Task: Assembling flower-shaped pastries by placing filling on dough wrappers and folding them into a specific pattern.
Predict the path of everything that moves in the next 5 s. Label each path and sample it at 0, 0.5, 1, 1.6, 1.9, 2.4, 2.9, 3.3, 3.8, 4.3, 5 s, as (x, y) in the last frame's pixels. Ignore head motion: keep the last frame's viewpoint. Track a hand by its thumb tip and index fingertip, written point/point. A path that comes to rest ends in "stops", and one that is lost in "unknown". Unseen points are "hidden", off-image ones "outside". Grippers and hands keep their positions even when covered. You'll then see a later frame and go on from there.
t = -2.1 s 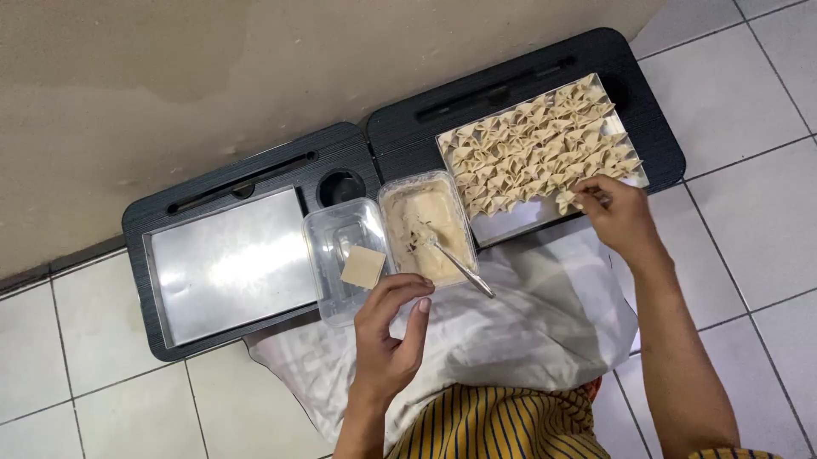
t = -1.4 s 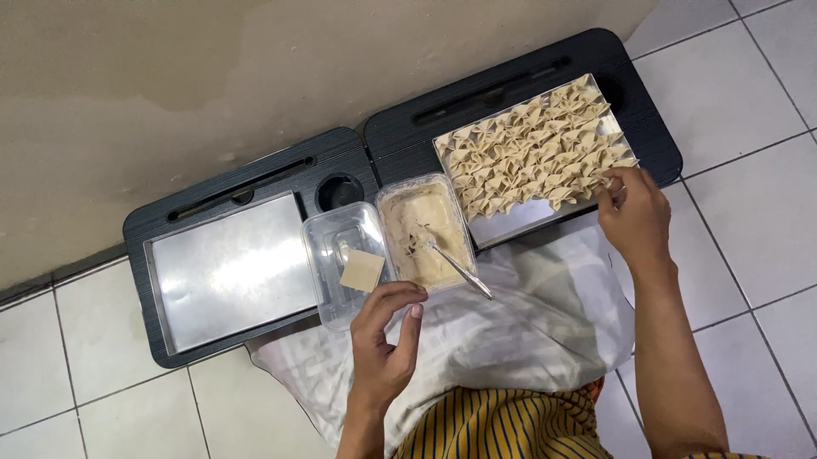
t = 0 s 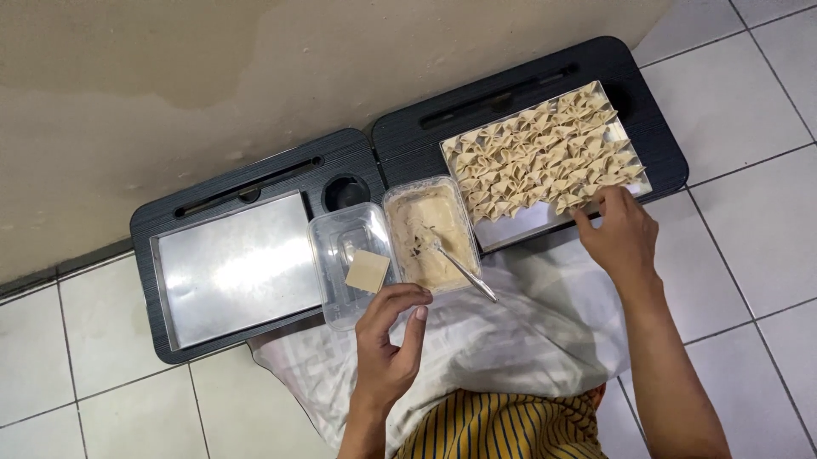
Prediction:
metal fork: (457, 264) (457, 264) (457, 264) (457, 264) (457, 264) (457, 264) (451, 254) (460, 251) (465, 225) (461, 227) (458, 220)
left hand: (426, 314)/(432, 303) (418, 312)/(424, 301) (376, 290)/(349, 272) (362, 286)/(347, 256) (359, 282)/(360, 275) (350, 281)/(355, 274) (348, 277)/(358, 269) (352, 273)/(358, 262) (355, 275)/(362, 264) stops
right hand: (579, 211)/(598, 205) (589, 205)/(602, 209) (542, 224)/(549, 228) (413, 273)/(411, 266) (383, 288)/(373, 266) (374, 279)/(364, 257) (430, 281)/(424, 248) (479, 283)/(469, 269) (478, 242)/(471, 236) (470, 229)/(466, 232) (465, 216)/(460, 222)

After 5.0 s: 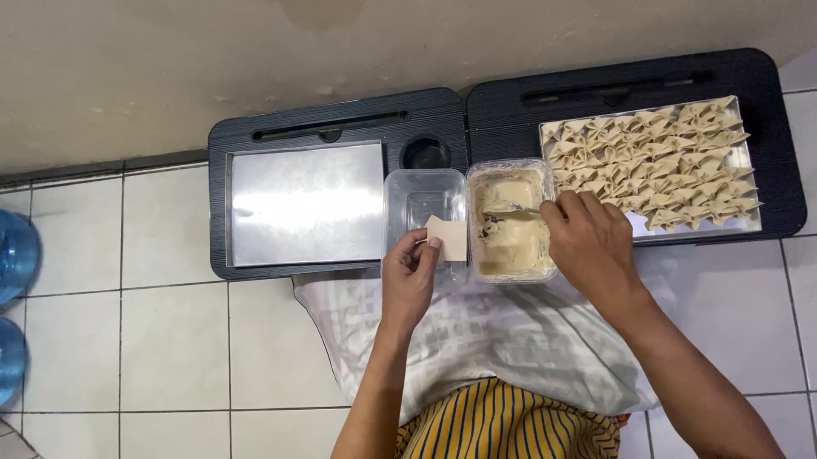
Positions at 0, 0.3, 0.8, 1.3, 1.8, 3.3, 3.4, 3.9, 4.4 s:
square dough wrapper: (447, 241) (448, 241) (450, 240) (461, 233) (464, 228) (462, 234) (465, 236) (456, 238) (450, 236)
metal fork: (536, 214) (538, 216) (555, 211) (584, 216) (582, 225) (544, 237) (533, 242) (525, 238) (515, 237)
left hand: (433, 244)/(441, 235) (432, 244)/(440, 236) (437, 244)/(441, 236) (449, 238)/(457, 228) (451, 235)/(461, 225) (446, 242)/(456, 232) (448, 245)/(458, 233) (443, 252)/(458, 239) (439, 256)/(456, 249)
right hand: (559, 210)/(550, 215) (551, 211)/(557, 221) (575, 213)/(583, 212) (611, 218)/(616, 214) (601, 231)/(607, 224) (577, 245)/(570, 238) (563, 250)/(558, 242) (567, 246)/(561, 241) (569, 254)/(540, 236)

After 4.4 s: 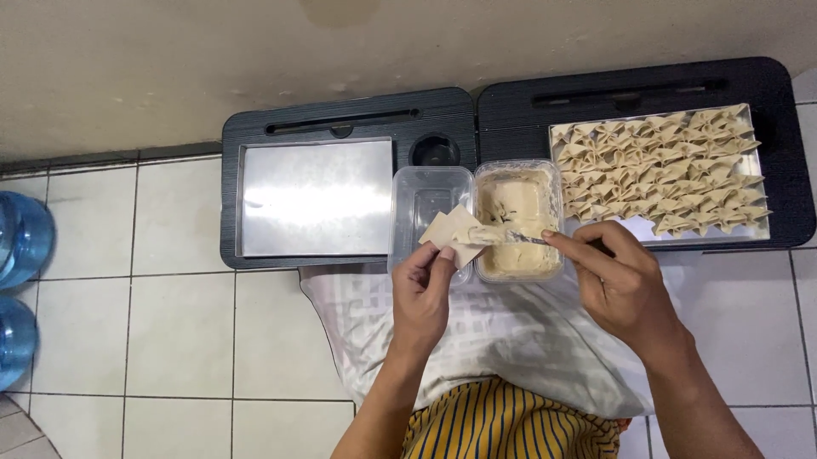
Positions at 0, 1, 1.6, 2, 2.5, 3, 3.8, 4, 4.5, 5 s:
left hand: (448, 256)/(465, 249) (442, 255)/(461, 243) (446, 258)/(462, 246) (450, 254)/(473, 249) (441, 251)/(461, 244) (438, 243)/(460, 249) (455, 261)/(468, 246) (447, 255)/(469, 261) (442, 255)/(466, 268) (454, 258)/(469, 273)
right hand: (579, 258)/(550, 238) (594, 268)/(546, 244) (601, 259)/(562, 236) (597, 285)/(545, 239) (603, 269)/(562, 240) (593, 274)/(550, 249) (604, 258)/(566, 234) (589, 271)/(555, 243) (603, 265)/(567, 241) (598, 268)/(557, 245)

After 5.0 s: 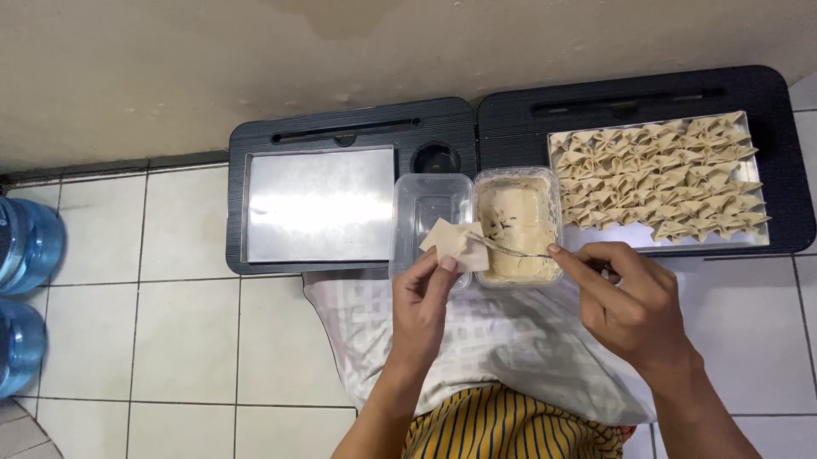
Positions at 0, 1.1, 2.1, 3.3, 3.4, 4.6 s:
metal fork: (527, 254) (529, 251) (527, 252) (528, 239) (527, 239) (512, 229)
left hand: (454, 262)/(469, 276) (437, 255)/(460, 270) (443, 252)/(463, 249) (431, 240)/(435, 273) (429, 240)/(433, 272) (427, 242)/(441, 275)
right hand: (597, 273)/(557, 249) (601, 276)/(560, 250) (596, 274)/(558, 252) (603, 262)/(571, 241) (606, 262)/(570, 240) (576, 238)/(539, 229)

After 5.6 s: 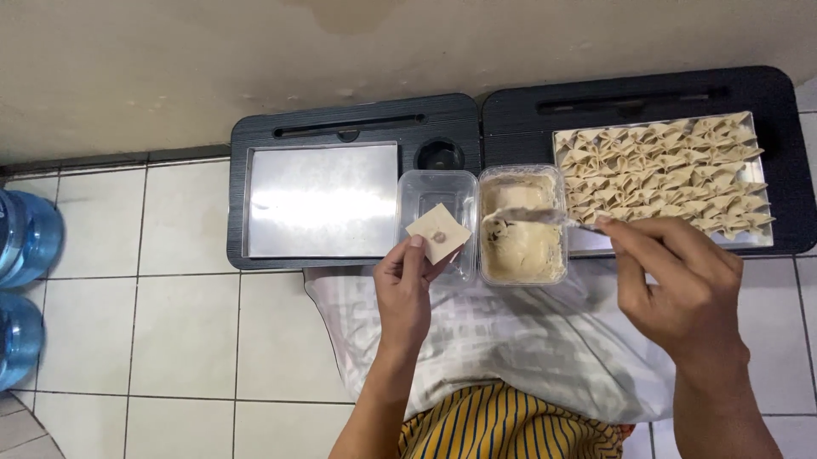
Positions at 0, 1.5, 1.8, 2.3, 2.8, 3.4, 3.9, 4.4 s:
square dough wrapper: (438, 235) (445, 242) (446, 242) (445, 243) (449, 244) (444, 243) (450, 241) (460, 238)
metal fork: (567, 222) (566, 210) (575, 208) (586, 200) (576, 200) (570, 211) (584, 206) (528, 242)
left hand: (415, 239)/(437, 259) (425, 245)/(446, 246) (427, 245)/(441, 267) (426, 245)/(444, 267) (428, 245)/(445, 270) (425, 245)/(446, 256) (433, 244)/(450, 260) (442, 241)/(451, 271)
right hand: (642, 242)/(610, 221) (593, 213)/(591, 208) (612, 209)/(605, 217) (629, 205)/(622, 208) (617, 210)/(603, 205) (603, 214)/(593, 212) (625, 219)/(615, 209) (556, 256)/(548, 243)

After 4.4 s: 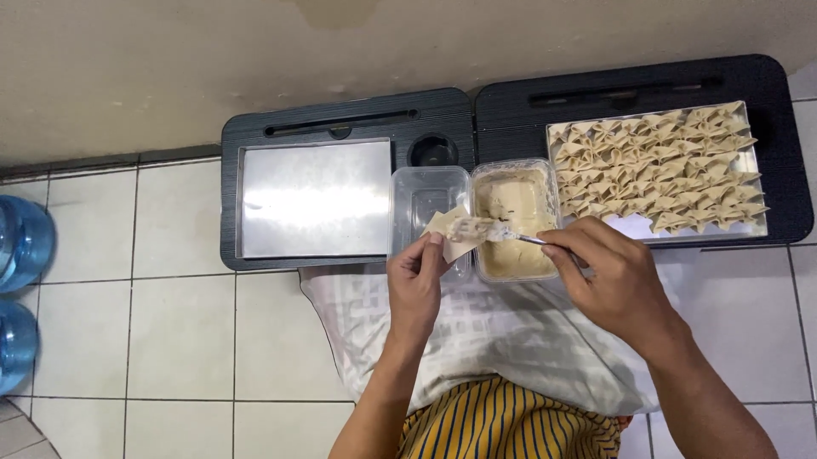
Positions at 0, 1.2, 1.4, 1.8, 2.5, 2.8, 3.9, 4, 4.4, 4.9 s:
metal fork: (523, 237) (531, 227) (536, 226) (530, 235) (531, 238) (527, 232) (531, 233) (531, 229) (527, 235) (530, 243)
left hand: (438, 238)/(447, 268) (438, 243)/(454, 250) (447, 246)/(459, 244) (451, 243)/(459, 264) (439, 244)/(453, 260) (441, 249)/(454, 247) (434, 249)/(442, 232) (436, 250)/(444, 231) (444, 253)/(451, 230) (437, 255)/(446, 236)
right hand: (551, 251)/(543, 239) (588, 241)/(579, 231) (590, 239)/(580, 227) (577, 249)/(565, 236) (605, 258)/(568, 243) (597, 256)/(565, 239) (609, 257)/(569, 236) (608, 250)/(574, 234) (598, 255)/(565, 237) (598, 258)/(567, 240)

